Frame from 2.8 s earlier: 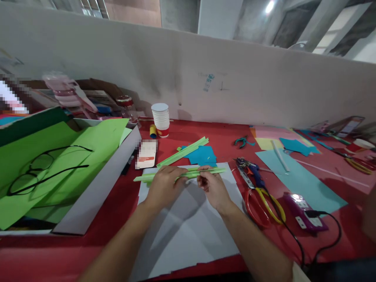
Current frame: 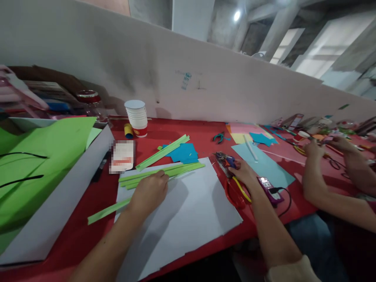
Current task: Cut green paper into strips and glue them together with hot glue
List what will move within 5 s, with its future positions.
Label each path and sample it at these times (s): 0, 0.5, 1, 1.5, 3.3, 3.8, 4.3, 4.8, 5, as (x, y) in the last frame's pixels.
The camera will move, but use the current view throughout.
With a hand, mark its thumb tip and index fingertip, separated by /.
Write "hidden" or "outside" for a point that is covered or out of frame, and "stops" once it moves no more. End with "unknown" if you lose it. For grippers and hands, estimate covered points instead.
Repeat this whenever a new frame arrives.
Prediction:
blue hot glue gun: (231, 162) (232, 157) (208, 186) (198, 185) hidden (230, 163) stops
green paper strip: (141, 197) (151, 192) (151, 194) (149, 195) (150, 196) (167, 174) (168, 174) (147, 180) (148, 173)
left hand: (164, 181)/(165, 186) (171, 188)/(172, 185) (167, 183)/(170, 187) (167, 185)/(172, 187) (167, 186)/(169, 190) (167, 173)/(167, 181) (169, 178)/(167, 185) (160, 177)/(163, 181) (161, 175)/(165, 179)
right hand: (231, 167)/(235, 163) (225, 166)/(229, 161) (206, 191)/(207, 190) (198, 191)/(200, 195) unknown

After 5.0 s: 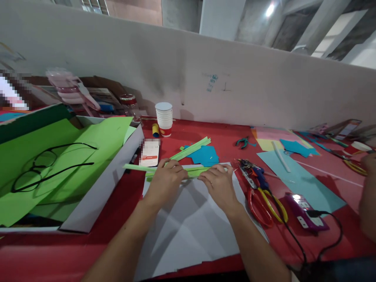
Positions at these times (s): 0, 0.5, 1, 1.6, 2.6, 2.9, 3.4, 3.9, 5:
blue hot glue gun: (257, 172) (257, 172) (257, 172) (257, 172) (257, 172) (257, 172) (256, 171) (265, 166) (219, 189)
green paper strip: (170, 172) (166, 165) (184, 147) (197, 170) (194, 180) (191, 182) (189, 193) (186, 188) (186, 187)
left hand: (182, 175)/(186, 180) (178, 168)/(183, 173) (189, 166)/(191, 170) (193, 176)/(190, 181) (186, 186)/(185, 188) (181, 189)/(180, 191) (181, 194)/(184, 194) (179, 191)/(183, 190) (179, 190)/(183, 190)
right hand: (199, 177)/(198, 181) (200, 176)/(200, 176) (190, 181)/(190, 190) (193, 175)/(194, 185) (207, 166)/(210, 177) (228, 158)/(229, 168) (255, 176)/(260, 174) (252, 174)/(256, 170) (219, 198)/(221, 194)

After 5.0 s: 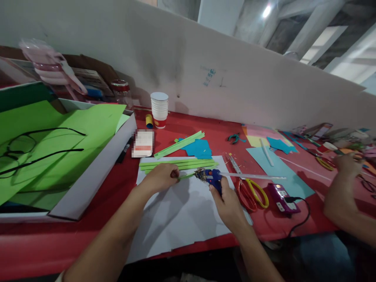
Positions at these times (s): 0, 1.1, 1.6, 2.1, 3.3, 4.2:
blue hot glue gun: (213, 177) hidden (246, 165) stops
green paper strip: (181, 177) (181, 178) (187, 162) (186, 159) stops
left hand: (174, 180)/(178, 179) (175, 180)/(177, 179) (174, 166)/(178, 169) (172, 161)/(176, 165) (168, 154)/(172, 156) (175, 159)/(178, 163)

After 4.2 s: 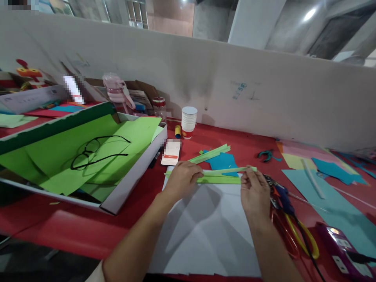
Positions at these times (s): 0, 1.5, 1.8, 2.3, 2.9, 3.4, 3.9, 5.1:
green paper strip: (210, 172) (210, 173) (196, 173) (207, 175) (202, 168) (205, 174) (203, 175) hidden
left hand: (199, 173)/(202, 178) (200, 173)/(202, 177) (196, 171)/(198, 175) (202, 178)/(205, 184) (192, 166)/(196, 170) (199, 176)/(201, 174) (182, 165)/(183, 165) (206, 182)/(209, 168)
right hand: (247, 169)/(250, 170) (236, 171)/(234, 174) (267, 169)/(265, 172) (212, 182)/(207, 182) (249, 170)/(245, 170) (226, 179)/(219, 174) (216, 182)/(214, 177) (218, 172)/(215, 178)

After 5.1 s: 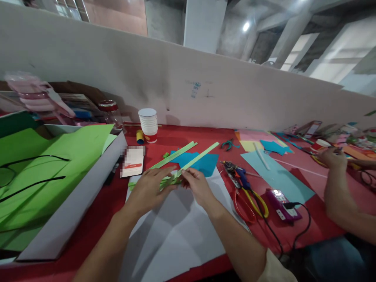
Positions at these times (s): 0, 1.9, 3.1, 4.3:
blue hot glue gun: (240, 173) (238, 173) (214, 193) (218, 190)
green paper strip: (183, 169) (172, 198) stops
left hand: (173, 182)/(175, 168) (172, 199)/(179, 192) (171, 199)/(179, 195) (170, 200)/(177, 196)
right hand: (182, 169)/(182, 176) (234, 178)/(238, 178) (214, 198)/(214, 202) (217, 195)/(217, 196)

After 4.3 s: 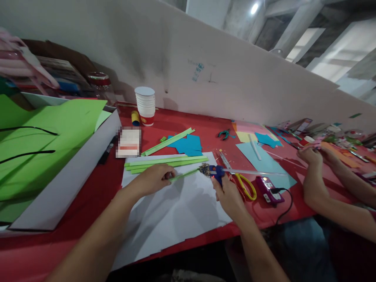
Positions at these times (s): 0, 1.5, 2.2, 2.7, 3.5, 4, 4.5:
blue hot glue gun: (217, 173) (232, 155) stops
green paper strip: (169, 179) (176, 155) (155, 154) (141, 146) (170, 145) (152, 138) (180, 157)
left hand: (168, 182)/(175, 179) (167, 157)/(172, 160) (160, 154)/(166, 154) (139, 145)/(150, 147) (168, 151)/(166, 155) (157, 145)/(152, 151) (177, 162)/(174, 167)
right hand: (213, 179)/(213, 180) (185, 153)/(184, 156) (188, 154)/(187, 151) (206, 147)/(204, 153) (171, 167)/(169, 170) (164, 185)/(165, 192) (181, 155)/(180, 161)

